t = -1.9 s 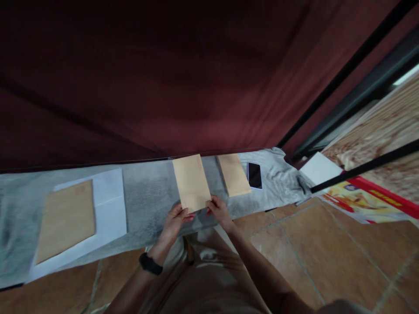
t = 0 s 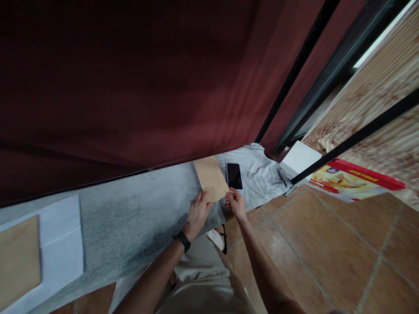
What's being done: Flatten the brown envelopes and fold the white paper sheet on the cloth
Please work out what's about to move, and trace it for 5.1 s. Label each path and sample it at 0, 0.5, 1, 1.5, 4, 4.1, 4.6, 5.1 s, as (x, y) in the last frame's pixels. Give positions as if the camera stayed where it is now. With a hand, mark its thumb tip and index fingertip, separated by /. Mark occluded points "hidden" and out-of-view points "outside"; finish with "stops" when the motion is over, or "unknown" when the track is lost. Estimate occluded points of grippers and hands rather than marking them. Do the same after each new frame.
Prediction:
white paper sheet: (50, 249) (50, 249) (50, 249) (50, 249) (154, 217) (151, 217) (155, 217) (157, 214)
left hand: (209, 204)/(210, 196) (210, 204)/(211, 198) (198, 212)/(198, 201) (71, 259)/(33, 261) unknown
right hand: (227, 192)/(228, 188) (227, 192)/(227, 188) (231, 195)/(231, 189) (197, 216)/(194, 212) (171, 212)/(176, 210) (169, 213)/(173, 211) (172, 205)/(174, 205) (177, 203)/(178, 200)

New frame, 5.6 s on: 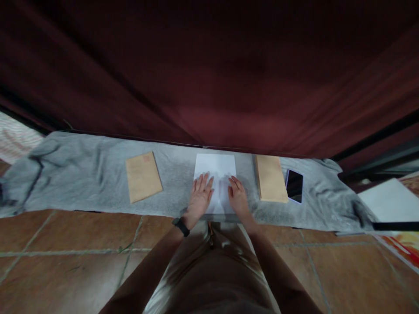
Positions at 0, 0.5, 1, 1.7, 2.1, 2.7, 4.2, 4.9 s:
left hand: (211, 192)/(212, 180) (224, 212)/(223, 195) (224, 214)/(228, 201) (221, 202)/(224, 192) (215, 182)/(216, 171) (216, 168)/(218, 159) (226, 200)/(229, 188) (202, 206)/(203, 192)
right hand: (231, 188)/(228, 180) (223, 188)/(222, 179) (227, 180)/(227, 171) (217, 177)/(216, 168) (219, 173)/(218, 165) (214, 184)/(216, 174) (230, 206)/(233, 193) (235, 209)/(238, 196)

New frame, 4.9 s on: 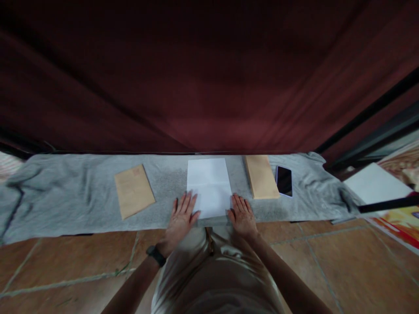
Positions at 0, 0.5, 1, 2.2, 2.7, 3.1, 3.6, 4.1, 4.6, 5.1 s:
white paper sheet: (209, 186) (209, 186) (212, 194) (210, 182) stops
left hand: (197, 213)/(196, 198) (194, 217)/(204, 206) (192, 223)/(200, 216) (192, 190)/(191, 183) (209, 184)/(208, 175) (203, 183)/(199, 173) (210, 179)/(206, 169) (205, 180)/(203, 170) (199, 180)/(195, 171) (192, 183)/(188, 174)
right hand: (230, 211)/(232, 197) (232, 212)/(231, 199) (239, 214)/(227, 205) (223, 184)/(220, 176) (213, 184)/(212, 175) (221, 183)/(223, 173) (222, 183)/(223, 174) (208, 179)/(209, 172) (219, 181)/(222, 172) (231, 185)/(233, 175)

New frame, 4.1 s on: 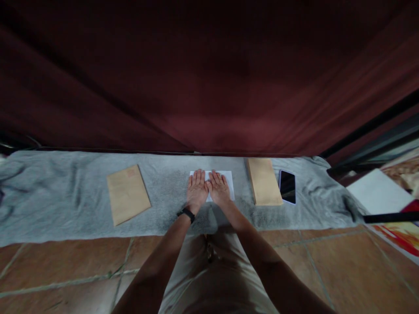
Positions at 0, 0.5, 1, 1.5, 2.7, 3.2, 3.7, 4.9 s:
left hand: (205, 183)/(203, 173) (199, 183)/(194, 173) (191, 187)/(187, 176) (195, 192)/(189, 184) unknown
right hand: (208, 183)/(209, 174) (220, 185)/(223, 175) (232, 190)/(235, 179) (206, 208)/(208, 192) (222, 203)/(216, 201) (215, 196)/(213, 185) (216, 196)/(214, 185) (211, 190)/(211, 180)

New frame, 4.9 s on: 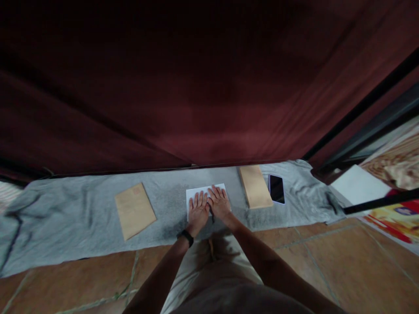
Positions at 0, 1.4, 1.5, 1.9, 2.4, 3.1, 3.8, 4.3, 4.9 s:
left hand: (205, 206)/(207, 196) (200, 203)/(199, 193) (200, 203)/(199, 193) (210, 198)/(209, 188) (211, 209)/(213, 198) (206, 211)/(205, 200) (203, 200)/(200, 190) stops
right hand: (209, 200)/(208, 191) (209, 199)/(210, 190) (211, 200)/(213, 190) (214, 201)/(217, 191) (219, 203)/(221, 193) (214, 198)/(215, 188) (221, 202)/(223, 191) (205, 204)/(205, 194) (211, 220)/(208, 209)

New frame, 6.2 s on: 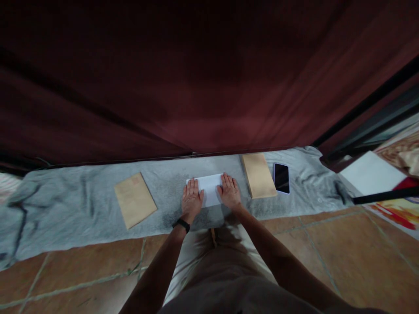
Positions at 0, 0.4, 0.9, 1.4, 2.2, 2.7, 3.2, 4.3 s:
left hand: (202, 191)/(196, 181) (210, 191)/(209, 180) (216, 190)/(215, 179) (221, 205)/(222, 193) (201, 204)/(197, 191) (193, 195)/(190, 187) (189, 191)/(185, 179) (208, 194)/(207, 184)
right hand: (219, 187)/(223, 177) (222, 188)/(224, 177) (223, 187)/(224, 178) (223, 188)/(224, 178) (212, 189)/(213, 179) (224, 187)/(225, 178) (228, 188)/(229, 181) (210, 198)/(209, 187)

